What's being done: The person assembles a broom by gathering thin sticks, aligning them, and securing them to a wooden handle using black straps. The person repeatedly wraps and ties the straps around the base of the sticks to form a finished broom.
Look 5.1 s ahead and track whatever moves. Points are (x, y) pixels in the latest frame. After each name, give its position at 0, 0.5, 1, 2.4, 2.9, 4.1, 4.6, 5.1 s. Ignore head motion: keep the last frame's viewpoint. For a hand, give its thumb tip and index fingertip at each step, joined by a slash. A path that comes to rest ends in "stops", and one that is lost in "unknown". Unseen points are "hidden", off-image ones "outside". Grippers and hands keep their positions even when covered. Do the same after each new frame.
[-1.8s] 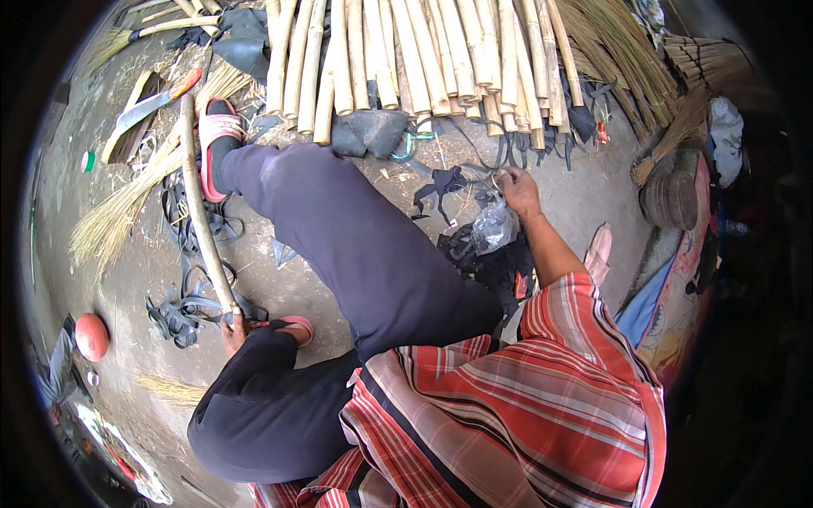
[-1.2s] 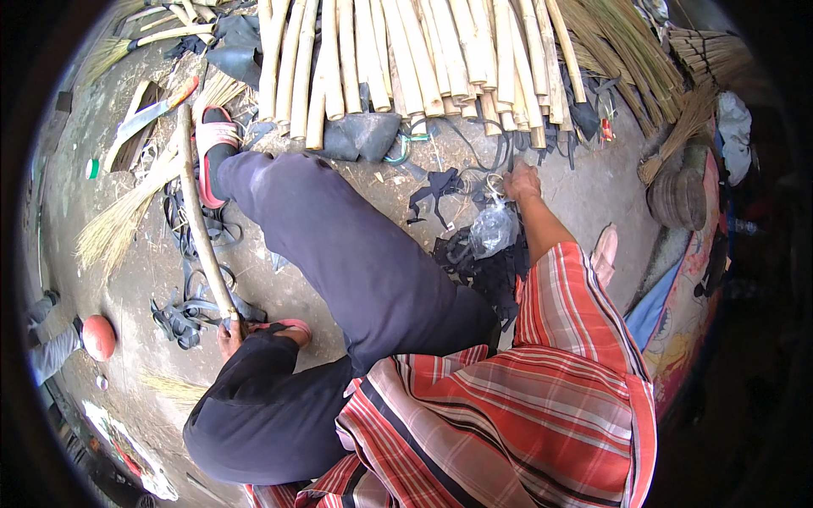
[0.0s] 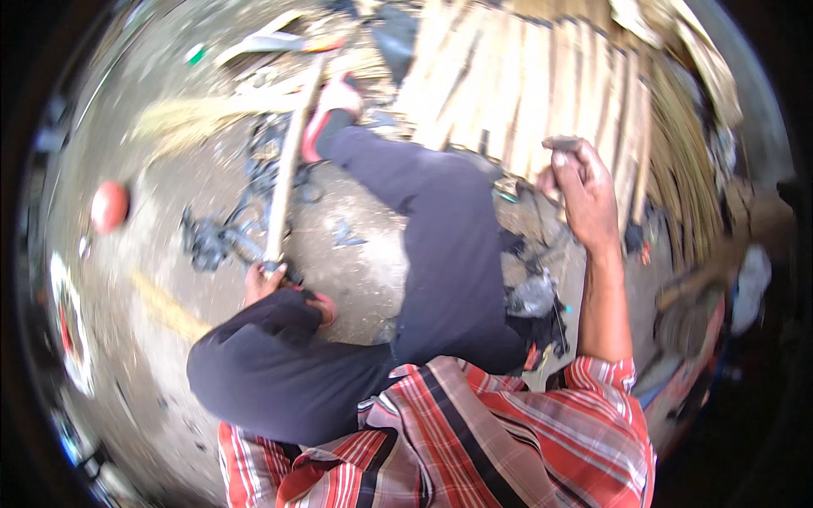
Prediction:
stick broom with wooden handle: (276, 235) (282, 245) (279, 260) (278, 263) (284, 250) (287, 245) stops
black rubber strap: (272, 267) (280, 271) (279, 273) (273, 287) (272, 270) (278, 262) (272, 263) (268, 262)
left hand: (282, 266)/(268, 263) (291, 280)/(262, 274) (291, 281)/(261, 270) (286, 304)/(289, 302) (302, 281)/(290, 284) (298, 269)/(280, 268) (287, 266)/(271, 267) (291, 266)/(275, 270)
right hand: (554, 158)/(543, 153) (267, 268)/(268, 270) (280, 268)/(289, 277) (267, 271)/(250, 263) (257, 273)/(272, 259) (293, 256)/(298, 271) (282, 257)/(287, 270) (277, 259)/(280, 271)

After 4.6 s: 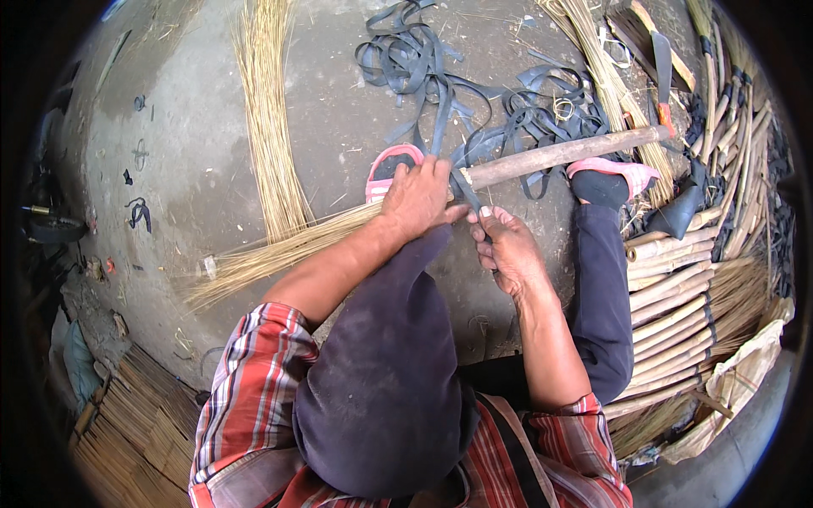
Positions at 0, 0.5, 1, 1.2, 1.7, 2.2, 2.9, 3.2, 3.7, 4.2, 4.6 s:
stick broom with wooden handle: (478, 177) (477, 175) (474, 168) (476, 164) (474, 160) (481, 164) (484, 178) (483, 181) (486, 178) (480, 171) (480, 173)
black rubber strap: (467, 192) (464, 184) (462, 178) (472, 190) (481, 220) (481, 233) (462, 188) (466, 186) (465, 186) (461, 179) (460, 181)
left hand: (459, 197)/(442, 171) (455, 197)/(437, 174) (455, 193)/(435, 168) (455, 188)/(431, 169) (455, 178)/(431, 162) (461, 176)/(436, 167) (473, 191)/(462, 184) (468, 203)/(454, 173) (472, 200)/(453, 176) (468, 191)/(441, 173) (469, 194)/(437, 172)
right hand: (483, 206)/(471, 220) (476, 197)/(463, 209) (479, 198)/(469, 217) (490, 219)/(479, 246) (491, 294)/(485, 323) (492, 331)/(491, 350) (469, 207)/(470, 199) (491, 168)/(484, 144) (476, 179)/(487, 183) (465, 208)/(471, 210) (468, 202)/(479, 204)

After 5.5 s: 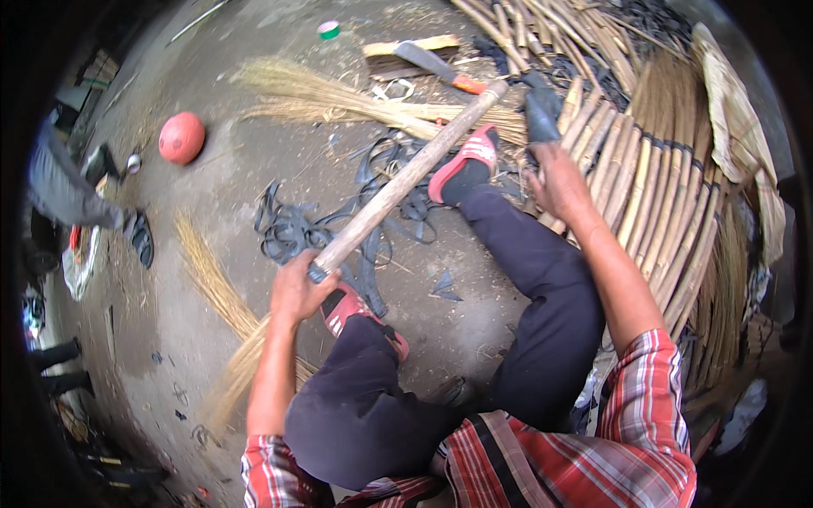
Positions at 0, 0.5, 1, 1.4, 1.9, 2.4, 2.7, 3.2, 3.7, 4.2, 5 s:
stick broom with wooden handle: (340, 248) (441, 157) (685, 176) (696, 194) hidden hidden hidden hidden hidden hidden hidden
black rubber strap: (316, 271) (403, 137) (695, 152) (705, 170) hidden hidden hidden hidden hidden hidden hidden
bundle of thin straw sticks: (222, 292) (222, 292) (222, 292) (222, 292) (222, 292) (244, 320) (246, 319) (247, 324) (246, 301) (238, 196) (149, 334)
left hand: (338, 275)/(320, 253) (424, 221)/(440, 156) (403, 273)/(406, 233) (404, 271)/(403, 235) (344, 262)/(334, 250) (264, 344)/(257, 364) (277, 346)/(271, 357) (269, 343)/(273, 348) (261, 317)/(269, 322) (290, 340)/(270, 343) (214, 293)/(235, 301)
right hand: (529, 177)/(533, 149) (614, 281)/(624, 274) (642, 288)/(641, 298) (659, 265)/(667, 267) (556, 180)/(554, 175) (504, 199)/(500, 192) (503, 199)/(498, 191) (452, 217)/(450, 209) (287, 347)/(295, 347) (295, 265)/(301, 267) (321, 284)/(323, 268)

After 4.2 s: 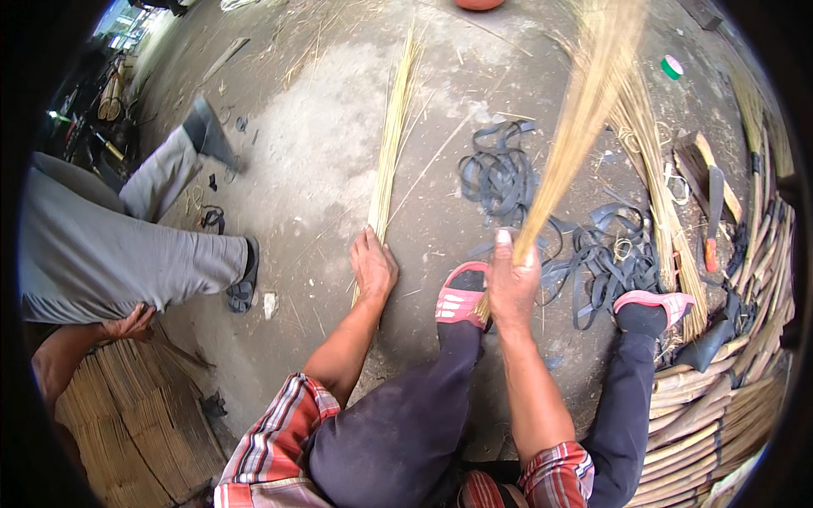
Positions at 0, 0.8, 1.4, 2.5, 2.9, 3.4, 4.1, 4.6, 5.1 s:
bundle of thin straw sticks: (569, 146) (266, 122) (391, 153) (407, 29) (571, 76) (614, 99) (615, 88) (621, 81) (620, 77)
single thin straw stick: (489, 32) (489, 32) (489, 32) (489, 32) (489, 32) (489, 32) (460, 42) (454, 46) (453, 73)
left hand: (387, 247)/(366, 228) (389, 159)/(398, 187) (393, 204)/(380, 209) (530, 127)/(543, 155) (580, 141)/(574, 162) (513, 68)/(518, 57) (480, 71)/(459, 74) (466, 79)/(451, 82) (452, 108)/(443, 109)
right hand: (498, 236)/(495, 238) (490, 269)/(501, 251) (510, 300)/(513, 290) (582, 223)/(546, 208) (544, 190)/(548, 187) (567, 198)/(566, 210) stops

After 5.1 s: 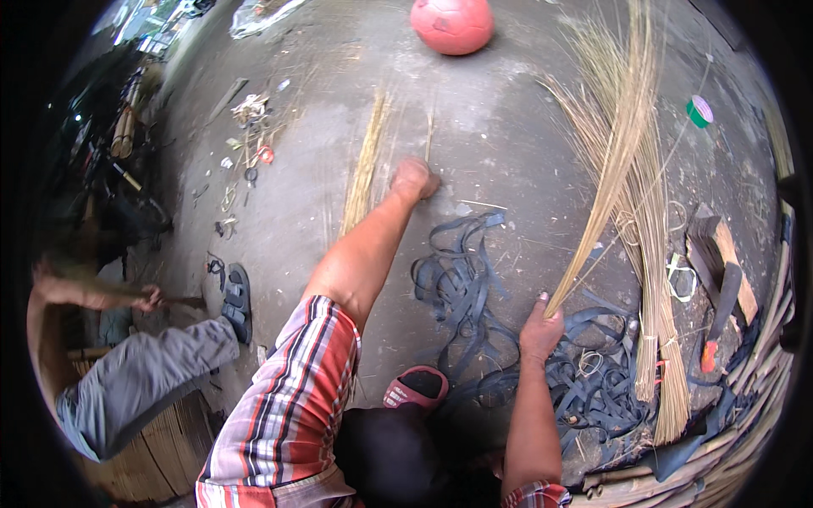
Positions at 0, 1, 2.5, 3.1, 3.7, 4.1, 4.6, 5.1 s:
bundle of thin straw sticks: (619, 159) (365, 242) (452, 421) (496, 240) (417, 120) (394, 92) (427, 124) (503, 275)
left hand: (428, 179)/(421, 178) (426, 391)/(452, 369) (426, 392)/(419, 376) (371, 257)/(348, 227) (375, 228)/(326, 237) (377, 231)/(325, 239) (373, 229)/(323, 235) (382, 267)/(347, 220)
right hand: (544, 295)/(542, 304) (416, 409)/(420, 414) (410, 422)/(414, 405) (491, 251)/(505, 246) (419, 128)/(430, 120) (398, 100)/(409, 97) (431, 133)/(443, 131) (476, 274)/(490, 267)

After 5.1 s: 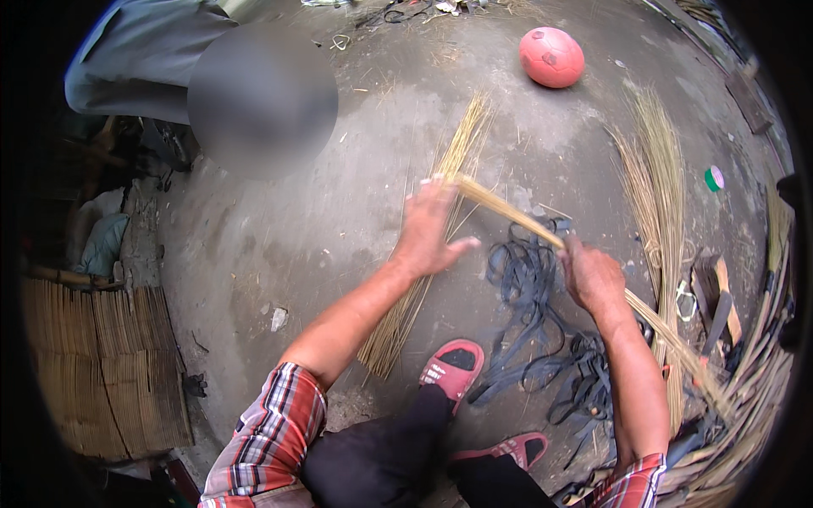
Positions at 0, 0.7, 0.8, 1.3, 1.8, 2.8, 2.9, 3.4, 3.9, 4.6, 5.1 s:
bundle of thin straw sticks: (584, 260) (566, 469) (562, 484) (571, 494) (610, 448) (792, 257) hidden hidden hidden hidden hidden
left hand: (469, 241)/(447, 191) (461, 380)/(450, 365) (448, 381)/(435, 368) (461, 420)/(449, 404) (476, 416)/(465, 394) (628, 427)/(635, 344) (599, 278)/(573, 227) (406, 137)/(383, 120) (399, 149)/(372, 113) (406, 174)/(411, 174) (386, 134)/(367, 111)
right hand: (565, 256)/(572, 254) (534, 480)/(555, 469) (534, 498)/(554, 488) (539, 492)/(554, 483) (530, 492)/(538, 480) (561, 455)/(550, 444) (580, 458)/(566, 446) (620, 466)/(611, 450) (629, 462)/(622, 445) (624, 465)/(618, 445) (622, 467)/(614, 453)

